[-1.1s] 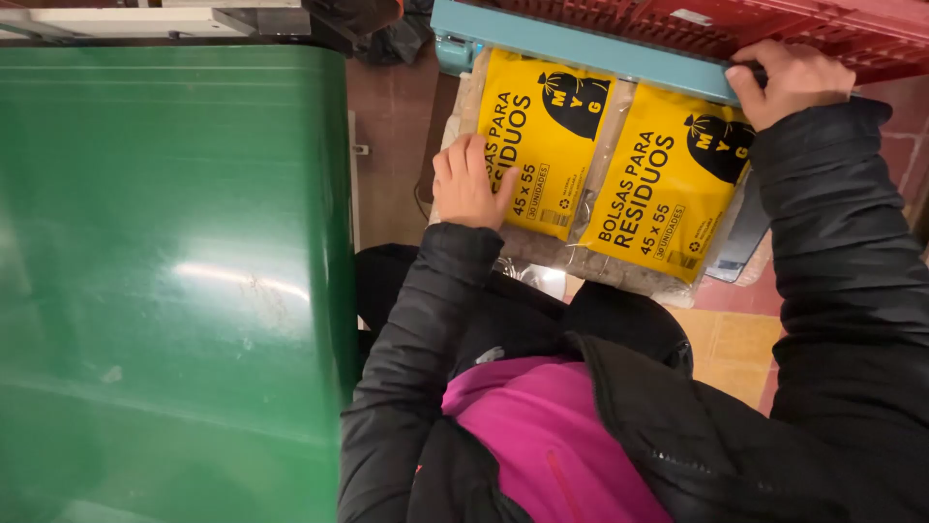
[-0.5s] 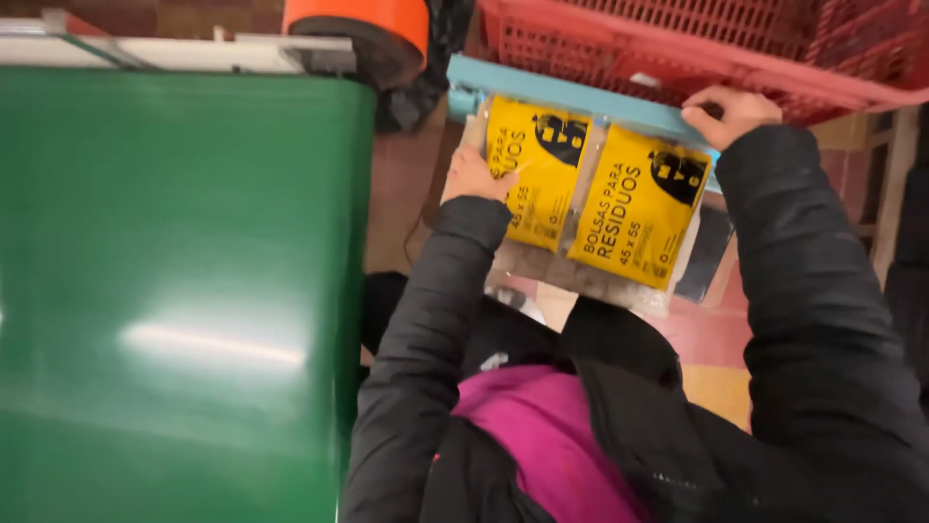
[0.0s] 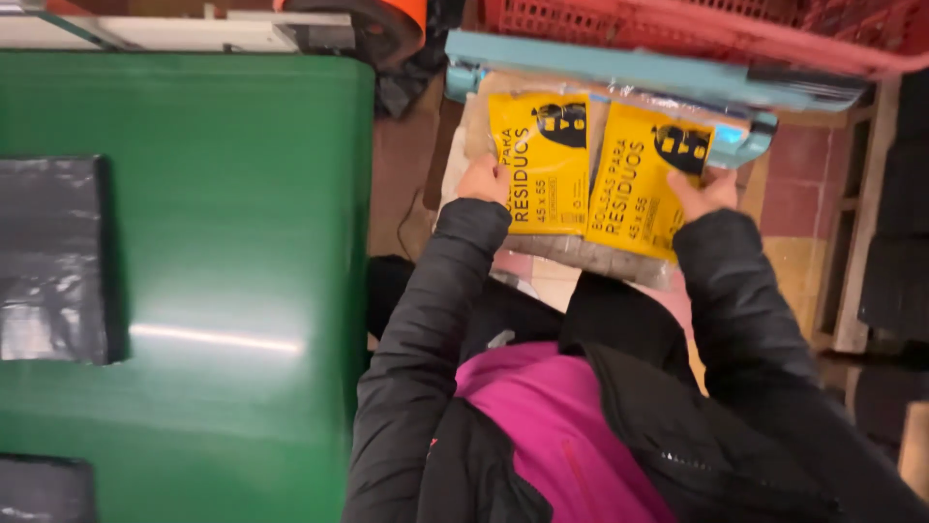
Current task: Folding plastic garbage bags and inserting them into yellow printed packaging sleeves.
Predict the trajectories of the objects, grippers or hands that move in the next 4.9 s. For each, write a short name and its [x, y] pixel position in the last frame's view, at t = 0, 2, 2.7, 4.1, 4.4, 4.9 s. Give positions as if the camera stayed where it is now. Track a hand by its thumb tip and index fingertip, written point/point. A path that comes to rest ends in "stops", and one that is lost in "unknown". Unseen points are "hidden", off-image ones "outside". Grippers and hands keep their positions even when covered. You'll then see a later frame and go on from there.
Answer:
stack of black garbage bags: [55, 259] [171, 300] [212, 326] [232, 309] [227, 324] [215, 334]
left hand: [503, 165]/[495, 169] [381, 351]/[348, 341] [297, 426]/[286, 419] [193, 389]/[193, 397] [194, 360]/[154, 361] [291, 397]/[242, 392]
right hand: [673, 171]/[699, 150] [494, 76]/[480, 30] [331, 226]/[306, 229] [269, 245]/[243, 260] [205, 308]/[160, 306] [271, 346]/[223, 328]

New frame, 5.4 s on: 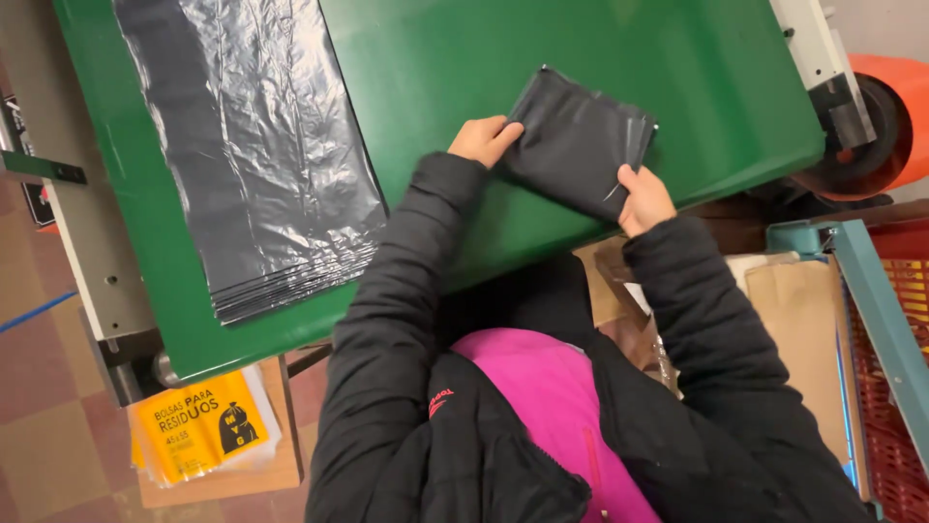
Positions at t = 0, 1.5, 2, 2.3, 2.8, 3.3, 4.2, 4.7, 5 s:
stack of black garbage bags: [250, 138] [326, 149] [370, 118] [380, 125] [389, 166] [387, 184] [408, 204] [471, 188] [485, 183]
left hand: [520, 129]/[515, 131] [327, 308]/[312, 297] [249, 164]/[248, 162] [236, 171]/[235, 165] [254, 175]/[241, 172] [255, 245]/[236, 231] [379, 305]/[372, 297] [382, 190]/[391, 200] [408, 180]/[388, 170]
right hand: [624, 164]/[611, 154] [415, 235]/[401, 236] [407, 89]/[408, 65] [346, 15]/outside [361, 98]/[351, 88] [425, 216]/[403, 203] [401, 315]/[362, 268] [486, 232]/[476, 217] [497, 211]/[504, 185]

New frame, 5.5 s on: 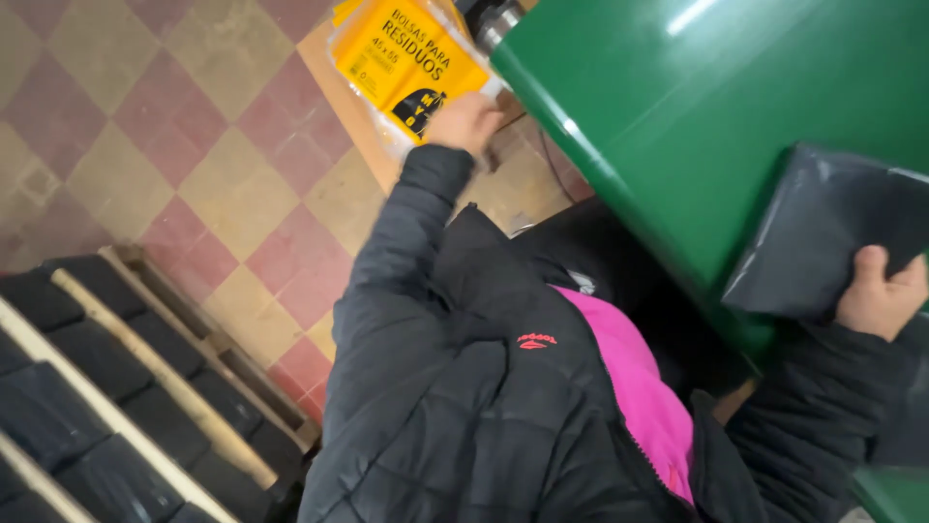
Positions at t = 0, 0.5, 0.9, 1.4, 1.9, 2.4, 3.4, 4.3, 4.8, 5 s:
stack of black garbage bags: [827, 232] [828, 222] [804, 221] [762, 287] [711, 238] [725, 236] [654, 344] hidden hidden hidden
yellow printed packaging sleeve: [409, 65] [405, 54] [623, 45] [835, 121] [800, 130] [856, 131] [718, 267] [750, 125] [748, 138] [748, 138]
yellow printed packaging sleeve: hidden hidden [412, 54] [412, 54] [412, 54] [412, 54] [412, 54] [412, 54] [399, 46] [390, 50]
left hand: [497, 117]/[493, 112] [420, 93]/[419, 92] [690, 126]/[699, 120] [790, 166]/[793, 154] [818, 189]/[827, 180] [833, 203]/[852, 188] [620, 287]/[624, 277] [458, 116]/[450, 84] [446, 103]/[438, 93] [441, 105]/[432, 89]
right hand: [874, 246]/[891, 228] [864, 240]/[871, 226] [852, 239]/[850, 243] [805, 314]/[813, 288] [758, 231]/[779, 221] [785, 214]/[808, 217] [714, 382]/[701, 362] [853, 221]/[831, 219] unknown

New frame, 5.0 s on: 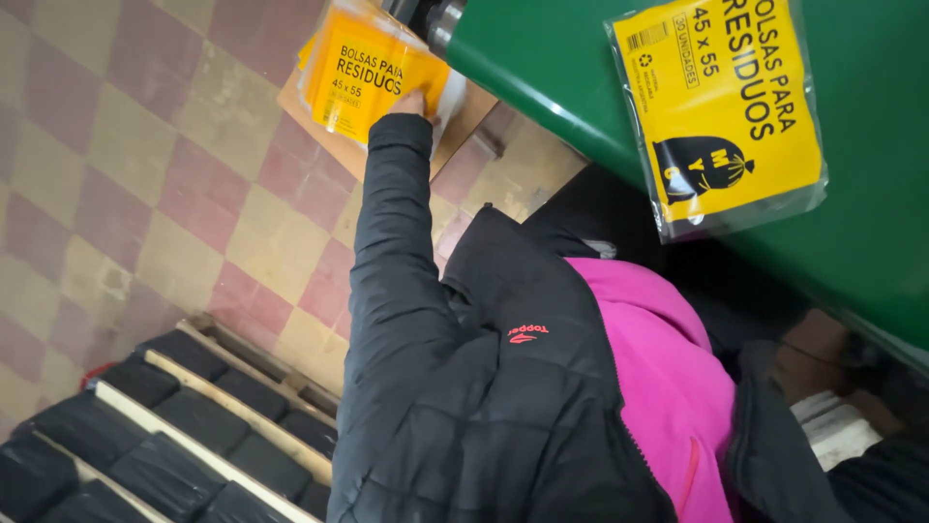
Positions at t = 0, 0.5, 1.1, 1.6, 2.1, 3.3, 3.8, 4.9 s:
stack of black garbage bags: hidden outside outside [927, 288] [884, 239] [886, 208] [919, 127] [868, 432]
yellow printed packaging sleeve: [374, 80] [399, 57] outside outside outside outside outside outside
left hand: [436, 117]/[423, 104] [402, 38]/[401, 33] outside outside outside outside [922, 66]/[904, 60] [829, 333]/[818, 340]

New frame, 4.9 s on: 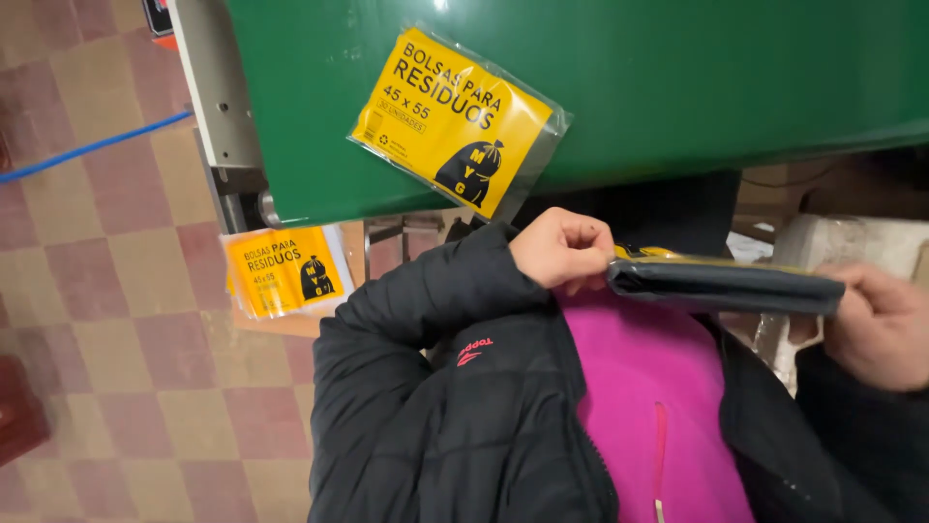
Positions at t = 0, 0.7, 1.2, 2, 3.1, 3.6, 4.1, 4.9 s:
yellow printed packaging sleeve: [459, 125] [459, 125] [459, 125] [498, 66] [920, 330] [880, 327] [913, 319] outside
yellow printed packaging sleeve: [718, 264] [425, 128] [446, 116] [467, 126] [852, 369] [836, 401] [866, 407] outside
left hand: [605, 258]/[602, 269] [444, 210]/[439, 210] [510, 139]/[460, 78] [508, 151]/[476, 82] [913, 345]/[926, 337] outside outside outside
right hand: [830, 285]/[813, 300] [540, 110]/[544, 108] [562, 90]/[566, 94] [541, 97]/[545, 85] [886, 415]/[893, 409] [873, 446]/[867, 447] [913, 454]/[913, 463] [923, 382]/outside

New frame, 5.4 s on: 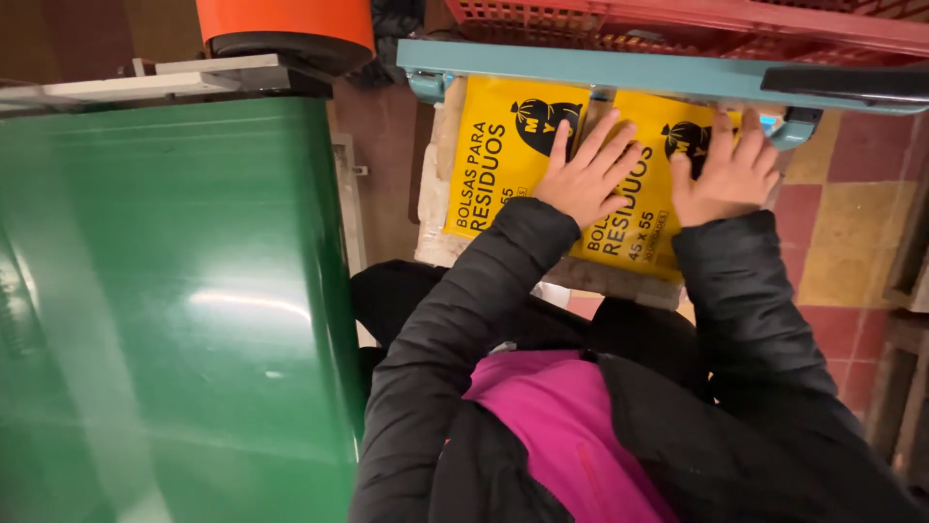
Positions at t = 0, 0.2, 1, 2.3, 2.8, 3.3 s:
teal heat sealer lever arm: [660, 74] [660, 74] [656, 69] [623, 86] [620, 84] [608, 105]
yellow printed packaging sleeve: [511, 157] [513, 151] [517, 153] [524, 169] [526, 168] [534, 156]
left hand: [622, 201]/[633, 144] [624, 196]/[628, 136] [640, 215]/[650, 147] [524, 221]/[508, 196] [514, 178]/[457, 139] [483, 145]/[467, 147]
right hand: [668, 161]/[716, 117] [685, 166]/[715, 126] [733, 79]/[735, 64] [752, 101]/[733, 85] [751, 93]/[737, 78] [684, 192]/[714, 170]

